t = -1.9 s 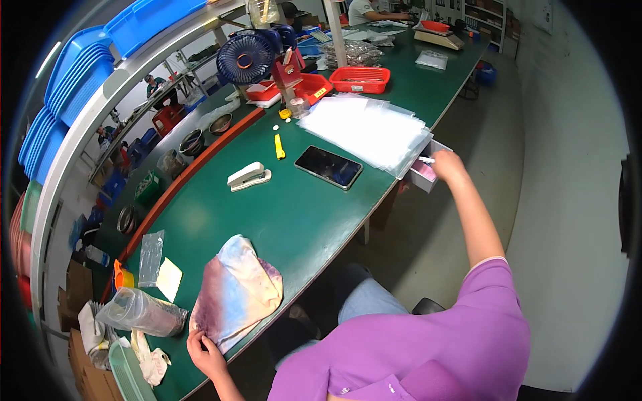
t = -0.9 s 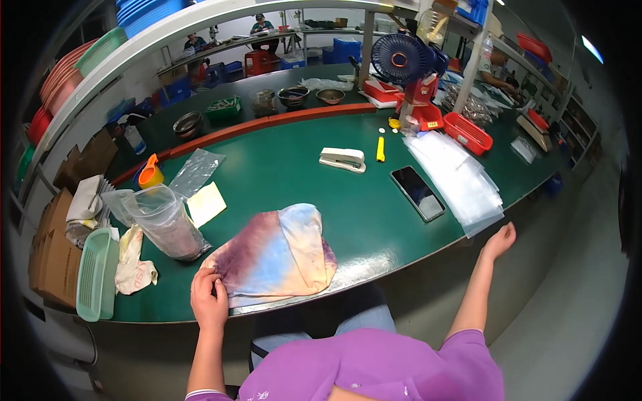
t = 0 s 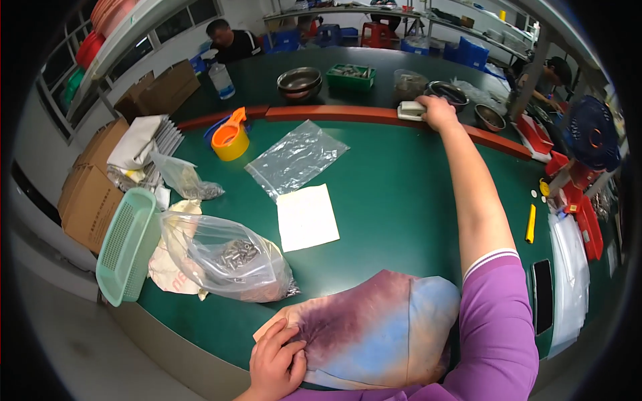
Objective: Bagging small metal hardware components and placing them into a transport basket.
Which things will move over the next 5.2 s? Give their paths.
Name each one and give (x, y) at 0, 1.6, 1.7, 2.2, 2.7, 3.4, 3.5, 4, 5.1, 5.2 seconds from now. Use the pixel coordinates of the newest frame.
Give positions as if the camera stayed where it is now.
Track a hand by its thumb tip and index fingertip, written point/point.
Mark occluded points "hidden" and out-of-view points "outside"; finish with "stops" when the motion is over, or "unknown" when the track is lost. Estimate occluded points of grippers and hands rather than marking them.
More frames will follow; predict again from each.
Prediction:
large zip bag of metal parts: (231, 258) (251, 240) (247, 239) (397, 166) (455, 206) (454, 229) (454, 229) (447, 216) (453, 211) (453, 215)
tie-dye cloth: (371, 331) (371, 331) (371, 331) (371, 331) (371, 331) (406, 342) (445, 338) (460, 330) stops
cream printed cloth: (173, 259) (173, 259) (173, 259) (173, 259) (173, 259) (207, 262) (226, 263) (288, 200) stops
pale yellow paper slip: (307, 218) (307, 218) (307, 218) (307, 218) (307, 218) (307, 218) (307, 218) (348, 212) (366, 304) (366, 304)
mint green plastic basket: (127, 245) (127, 245) (127, 245) (127, 245) (127, 245) (127, 245) (127, 245) (127, 245) (137, 237) (141, 235)
left hand: (301, 351)/(303, 345) (311, 324)/(309, 321) (309, 324)/(307, 321) (311, 325)/(307, 321) (202, 263)/(182, 246) (206, 280)/(204, 277) (223, 283)/(221, 278) (344, 225)/(330, 213) (115, 272)/(111, 270) (124, 278)/(119, 269)
right hand: (425, 111)/(416, 101) (269, 213)/(272, 198) (272, 206)/(271, 199) (452, 122)/(436, 119) (502, 219)/(513, 196) (468, 329)/(471, 321) (499, 313)/(502, 306) (453, 218)/(472, 195) (476, 198)/(467, 190) (474, 199)/(463, 192)

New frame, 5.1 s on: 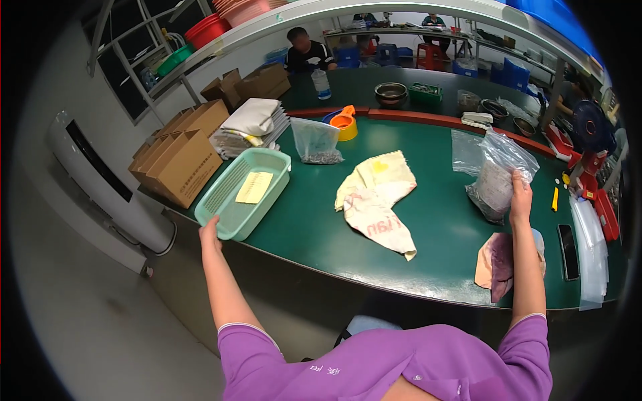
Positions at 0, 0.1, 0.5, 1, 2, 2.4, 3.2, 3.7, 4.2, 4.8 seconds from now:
large zip bag of metal parts: (501, 176) (501, 177) (432, 123) (411, 204) (453, 205) stops
mint green plastic basket: (244, 192) (250, 190) (299, 215) (404, 228) (408, 211) (406, 212) (392, 234) (396, 234) (405, 237) (416, 251)
left hand: (211, 219)/(202, 220) (221, 225)/(213, 219) (257, 268)/(240, 240) (359, 254)/(349, 222) (354, 218)/(357, 194) (352, 218)/(352, 194) (344, 239)/(338, 214) (351, 262)/(334, 254) (359, 262)/(341, 255) (382, 285)/(368, 280)
right hand: (514, 170)/(509, 169) (513, 169)/(506, 168) (462, 100)/(439, 107) (425, 177)/(419, 166) (549, 252)/(567, 228) (550, 261)/(576, 241) (550, 268)/(566, 235) unknown

